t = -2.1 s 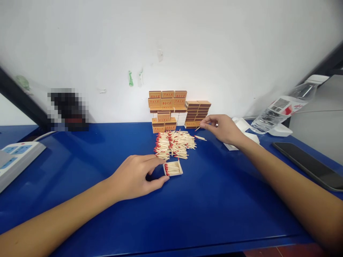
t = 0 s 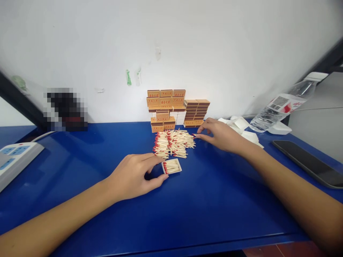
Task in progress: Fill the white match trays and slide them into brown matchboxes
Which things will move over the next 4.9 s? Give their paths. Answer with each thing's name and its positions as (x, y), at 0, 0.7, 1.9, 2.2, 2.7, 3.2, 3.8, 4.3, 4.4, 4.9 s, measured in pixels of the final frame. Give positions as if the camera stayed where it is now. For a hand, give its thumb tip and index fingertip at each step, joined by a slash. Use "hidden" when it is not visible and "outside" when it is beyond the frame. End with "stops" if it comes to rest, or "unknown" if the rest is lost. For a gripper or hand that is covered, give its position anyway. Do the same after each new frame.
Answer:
white match tray filled with matches: (172, 167) (171, 169) (172, 169) (177, 183) (177, 187) (177, 187) (176, 185) (173, 167) (174, 168) (175, 170)
wooden matchstick: hidden hidden hidden (165, 163) (165, 168) (174, 159) (200, 130) (197, 134) (197, 134) hidden
left hand: (165, 175)/(165, 164) (166, 175)/(168, 164) (166, 175)/(166, 164) (168, 189)/(172, 177) (167, 194)/(170, 182) (167, 193)/(170, 183) (167, 191)/(171, 180) (165, 175)/(167, 162) (165, 175)/(167, 163) (168, 178)/(169, 164)
right hand: (197, 136)/(199, 136) (175, 169)/(175, 170) (188, 151)/(188, 155) (179, 162)/(175, 163) (171, 169)/(170, 168) (179, 160)/(181, 162) (201, 128)/(202, 128) (201, 130)/(203, 132) (204, 127)/(206, 130) (203, 122)/(206, 127)

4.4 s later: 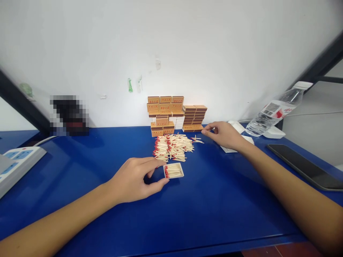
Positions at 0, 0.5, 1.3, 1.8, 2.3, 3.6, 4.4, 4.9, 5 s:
white match tray filled with matches: (174, 171) (175, 172) (174, 173) (174, 173) (176, 165) (184, 150) (182, 148) (181, 148) (180, 146)
brown matchbox sleeve: (197, 128) (199, 128) (174, 146) (169, 153) (164, 148) (165, 152) (166, 150) (166, 151) (164, 148)
left hand: (165, 178)/(167, 166) (168, 181)/(169, 168) (162, 165)/(161, 141) (161, 162)/(161, 149) (157, 156)/(155, 146) (159, 160)/(159, 150) (158, 160)/(159, 149) (156, 152)/(157, 145) (155, 149)/(156, 143)
right hand: (202, 131)/(204, 134) (201, 127)/(204, 132) (178, 148)/(185, 153) (175, 155)/(178, 159) (182, 174)/(177, 161) (191, 155)/(180, 144) (188, 153)/(182, 143) (184, 153)/(182, 144) (183, 152)/(181, 141)

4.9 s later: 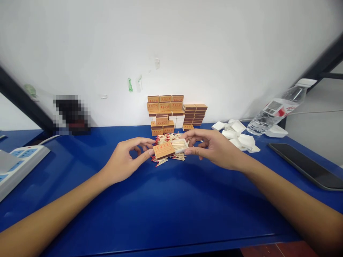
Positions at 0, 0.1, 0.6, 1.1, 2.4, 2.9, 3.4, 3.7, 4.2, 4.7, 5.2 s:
white match tray filled with matches: (179, 146) (178, 145) (176, 147) (168, 137) hidden hidden hidden hidden hidden hidden hidden
brown matchbox sleeve: (164, 150) (162, 147) (164, 149) (159, 141) (144, 126) (148, 123) stops
white match tray: (231, 144) (231, 144) (231, 144) (231, 144) (231, 144) (231, 144) (232, 143) (234, 145) (196, 158) (173, 177) (173, 177)
left hand: (155, 151)/(156, 144) (154, 148)/(156, 142) (157, 157)/(159, 142) (154, 150)/(152, 136) (141, 129)/(141, 123) (146, 126)/(145, 123) (136, 146)/(139, 147) (140, 151)/(141, 149) (153, 166)/(154, 161) (166, 184)/(166, 162) (166, 184)/(167, 170)
right hand: (183, 152)/(180, 143) (182, 150)/(180, 140) (178, 157)/(175, 142) (172, 164)/(166, 135) (179, 155)/(177, 156) (182, 151)/(179, 153) (231, 140)/(230, 133) (235, 151)/(228, 142) (195, 167)/(192, 158) (197, 137)/(196, 136) (197, 140)/(200, 142)

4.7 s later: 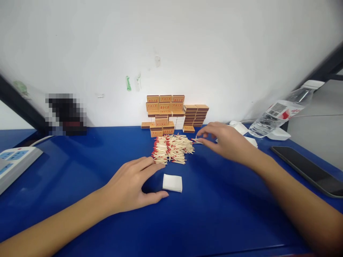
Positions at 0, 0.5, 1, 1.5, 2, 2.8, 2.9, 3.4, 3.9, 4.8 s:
white match tray: (173, 183) (173, 183) (171, 182) (170, 181) (169, 181) (169, 181) (169, 181) (169, 181) (168, 179) (167, 178)
small bunch of red-tipped matches: (196, 141) (195, 142) (195, 143) (168, 178) (168, 181) (169, 183) (169, 183) (170, 183) (169, 183) hidden
left hand: (165, 190)/(165, 166) (165, 191)/(167, 175) (164, 189)/(165, 176) (164, 188)/(163, 176) (164, 189)/(164, 176) (164, 187)/(163, 176) (164, 188)/(163, 176) (164, 188)/(164, 177) (163, 187)/(163, 175) (161, 185)/(161, 173)
right hand: (198, 140)/(197, 138) (198, 142)/(201, 144) (199, 145)/(203, 148) (172, 180)/(177, 183) (174, 178)/(170, 177) (175, 178)/(170, 177) (174, 177)/(173, 178) (174, 179)/(175, 181) (195, 149)/(198, 151) (181, 166)/(181, 169)

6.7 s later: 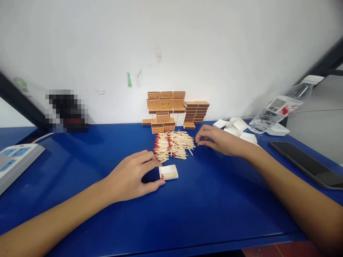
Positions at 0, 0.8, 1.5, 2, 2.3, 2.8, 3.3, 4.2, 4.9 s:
red-tipped match: hidden (198, 140) (198, 143) (197, 143) (197, 143) (167, 169) hidden hidden hidden
right hand: (199, 141)/(198, 144) (200, 138)/(202, 141) (201, 140)/(205, 144) (199, 140)/(202, 143) (198, 142)/(202, 145) (171, 167)/(172, 170) (185, 154)/(187, 156) (182, 162)/(187, 165) (183, 161)/(187, 165)

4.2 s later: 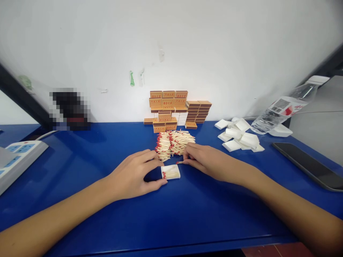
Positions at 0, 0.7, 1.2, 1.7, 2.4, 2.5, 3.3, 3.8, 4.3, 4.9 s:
red-tipped match: (181, 163) (179, 162) (172, 170) (173, 173) hidden hidden hidden hidden hidden hidden
few red-tipped matches: hidden hidden hidden hidden hidden hidden (171, 166) (170, 165) (169, 172) (169, 173)
left hand: (166, 179)/(165, 168) (166, 180)/(165, 168) (166, 181)/(166, 170) (166, 184)/(166, 171) (166, 181)/(166, 169) (166, 180)/(166, 168) (168, 174)/(168, 164) (166, 169)/(166, 170) (158, 158)/(159, 158) (158, 158)/(160, 158)
right hand: (184, 161)/(188, 165) (185, 160)/(189, 165) (179, 163)/(180, 165) (182, 153)/(184, 154) (191, 150)/(191, 153) (191, 150)/(192, 153) (179, 169)/(180, 170) (179, 167)/(179, 169) (177, 170)/(177, 172) (177, 168)/(175, 168)

